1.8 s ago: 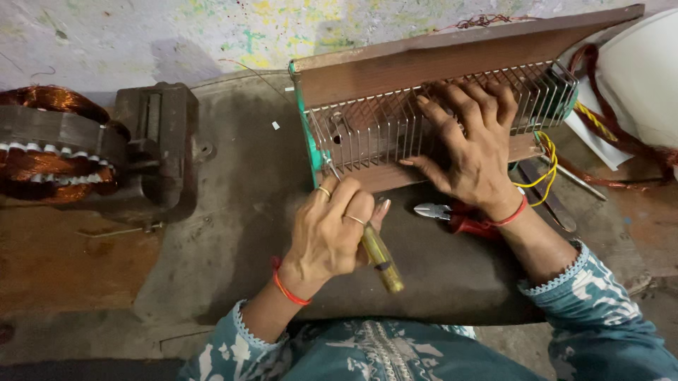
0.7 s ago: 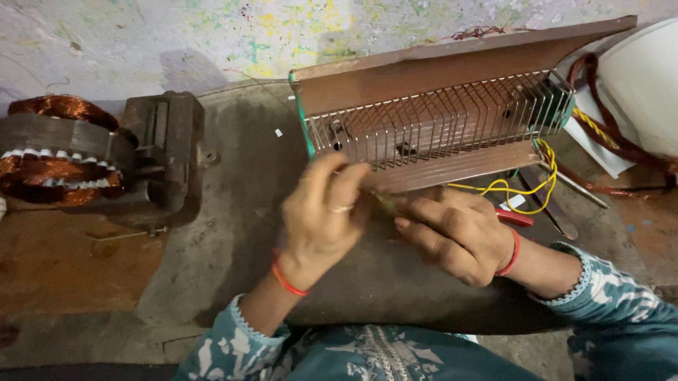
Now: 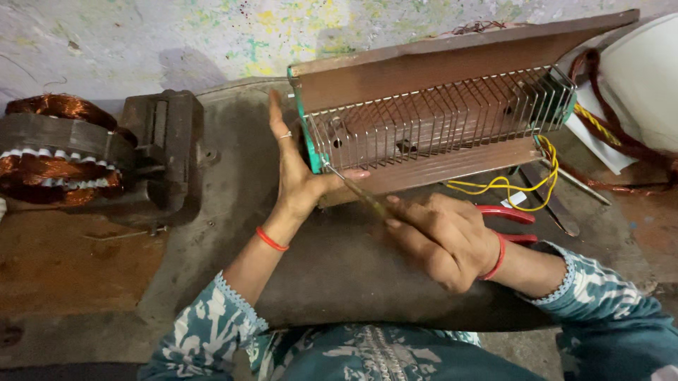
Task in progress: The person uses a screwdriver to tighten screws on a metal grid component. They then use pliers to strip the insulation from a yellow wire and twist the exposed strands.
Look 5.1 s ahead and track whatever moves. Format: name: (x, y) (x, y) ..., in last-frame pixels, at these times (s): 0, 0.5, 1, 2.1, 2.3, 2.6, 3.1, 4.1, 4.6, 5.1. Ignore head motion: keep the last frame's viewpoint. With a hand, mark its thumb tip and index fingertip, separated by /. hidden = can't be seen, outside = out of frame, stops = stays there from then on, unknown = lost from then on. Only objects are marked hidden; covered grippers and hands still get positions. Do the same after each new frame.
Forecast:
brown and teal heater with metal grille: (440, 114) (417, 101) (409, 101) stops
yellow-handled screwdriver: (390, 218) (393, 212) (412, 196) (412, 195) (411, 192) (414, 187) (409, 195) (408, 198) (404, 207) (396, 213)
left hand: (366, 179)/(272, 88) (361, 162)/(268, 96) (370, 164)/(283, 105) stops
right hand: (399, 237)/(397, 216) (386, 217)/(401, 206) (403, 209)/(432, 188) (416, 200)/(444, 188) (424, 202)/(449, 183) (421, 189)/(445, 181) (407, 199)/(436, 188) (414, 215)/(414, 203) (410, 222)/(419, 209) (409, 256)/(404, 220)

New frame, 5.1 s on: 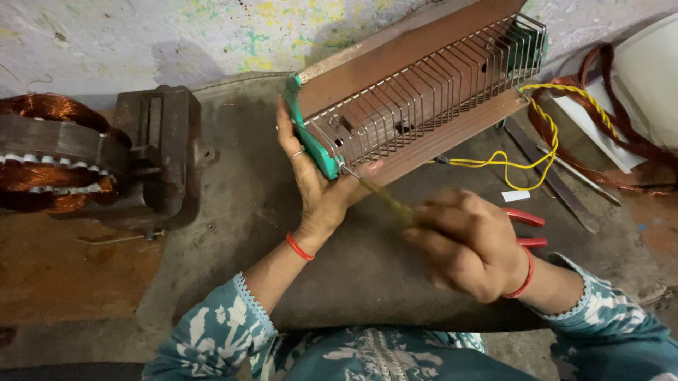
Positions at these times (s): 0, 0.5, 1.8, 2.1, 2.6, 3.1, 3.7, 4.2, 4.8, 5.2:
brown and teal heater with metal grille: (416, 94) (415, 94) (418, 87) (428, 83) (420, 89) (416, 95) (414, 95) (415, 91) stops
yellow-handled screwdriver: (406, 213) (419, 197) (508, 89) (492, 102) (473, 106) (471, 110) (464, 118) (454, 152) (470, 173) (472, 148)
left hand: (375, 165)/(282, 102) (374, 166)/(282, 103) (441, 133)/(426, 66) (413, 115)/(414, 68) (430, 150)/(456, 82) (438, 178)/(469, 90) (417, 139)/(449, 79) (425, 139)/(433, 82) (424, 133)/(441, 81) (419, 137)/(434, 82)
right hand: (418, 258)/(414, 221) (423, 205)/(447, 189) (534, 71)/(543, 65) (514, 72)/(502, 75) (436, 112)/(488, 40) (419, 121)/(443, 47) (419, 118)/(441, 50) (420, 114)/(442, 52) (437, 122)/(455, 94) (443, 120)/(455, 103)

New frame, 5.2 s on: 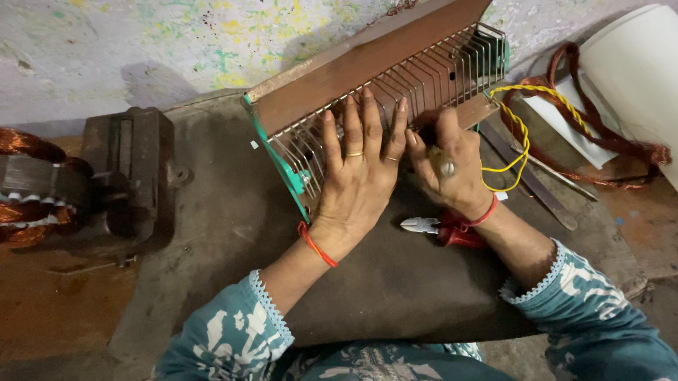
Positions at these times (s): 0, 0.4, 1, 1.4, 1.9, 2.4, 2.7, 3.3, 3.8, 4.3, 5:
yellow-handled screwdriver: (441, 161) (447, 127) (430, 137) (460, 121) (497, 220) (391, 222) (384, 217) (377, 218) (365, 232) (375, 202) (366, 217)
right hand: (411, 135)/(421, 119) (430, 138)/(421, 117) (403, 149)/(410, 144) (424, 133)/(513, 87) (431, 250)/(422, 219) (394, 245)/(406, 233) (385, 244)/(403, 238) (385, 241)/(390, 221) (367, 246)/(385, 226) (371, 221)/(391, 192) (372, 225)/(375, 216)

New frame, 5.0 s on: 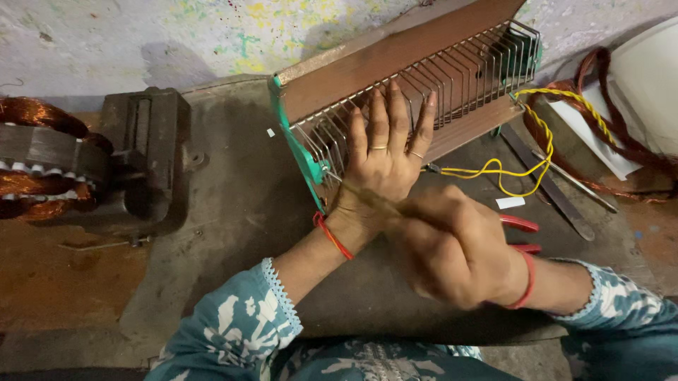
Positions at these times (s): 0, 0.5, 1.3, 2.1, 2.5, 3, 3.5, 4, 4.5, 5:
left hand: (419, 139)/(428, 91) (416, 138)/(427, 89) (418, 145)/(426, 94) (424, 153)/(425, 100) (418, 141)/(427, 95) (420, 138)/(430, 94) (421, 142)/(429, 97) (420, 140)/(430, 97) (422, 138)/(430, 96) (424, 144)/(430, 99)
right hand: (396, 218)/(404, 209) (397, 202)/(412, 186) (397, 213)/(404, 198) (400, 224)/(414, 197) (389, 229)/(410, 213) (406, 251)/(403, 212) (402, 234)/(413, 216) (405, 235)/(414, 205) (398, 240)/(412, 203) (405, 226)/(405, 209)

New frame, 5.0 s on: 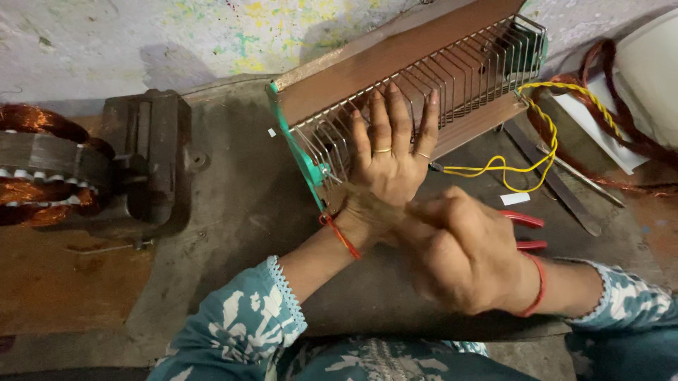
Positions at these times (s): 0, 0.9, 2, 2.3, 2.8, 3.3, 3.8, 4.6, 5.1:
yellow-handled screwdriver: (390, 215) (402, 204) (499, 101) (494, 98) (505, 120) (517, 118) (476, 157) (545, 170) (535, 196)
left hand: (423, 141)/(428, 95) (419, 134)/(427, 90) (400, 131)/(399, 83) (407, 139)/(389, 72) (410, 137)/(394, 74) (412, 136)/(411, 79) (412, 138)/(434, 85) (423, 161)/(431, 86) (414, 152)/(429, 83)
right hand: (404, 226)/(404, 209) (396, 220)/(420, 203) (533, 80)/(535, 96) (531, 91)/(526, 95) (518, 111)/(525, 105) (526, 110)/(528, 108) (478, 148)/(478, 137) (543, 146)/(536, 143) (464, 169)/(476, 150)

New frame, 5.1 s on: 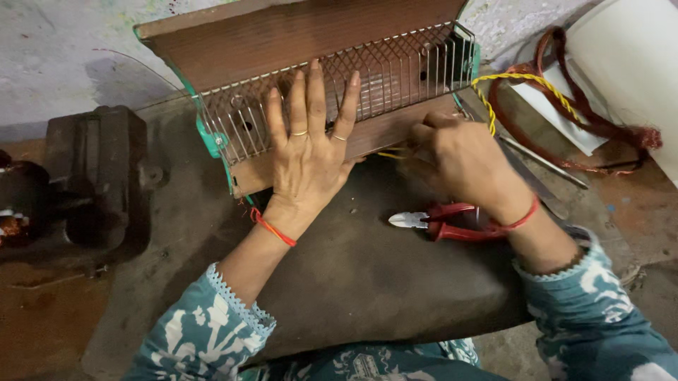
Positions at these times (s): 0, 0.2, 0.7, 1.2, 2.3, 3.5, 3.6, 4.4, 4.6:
twisted yellow wire: (492, 122) (487, 134) (518, 148) (491, 182) (426, 175) (417, 169) (422, 167) (403, 198) (385, 194)
left hand: (359, 151)/(353, 79) (360, 159)/(354, 76) (356, 159)/(350, 78) (347, 156)/(350, 79) (392, 213)/(357, 193) (342, 184)/(347, 189) (326, 187)/(331, 193) (419, 215)/(367, 152) (392, 213)/(374, 142)
right hand: (404, 164)/(414, 144) (399, 186)/(406, 163) (434, 222)/(442, 220) (382, 229)/(369, 206) (427, 190)/(404, 158) (398, 187)/(405, 145) (423, 174)/(423, 142) (377, 152)/(387, 137) (383, 159)/(381, 131)

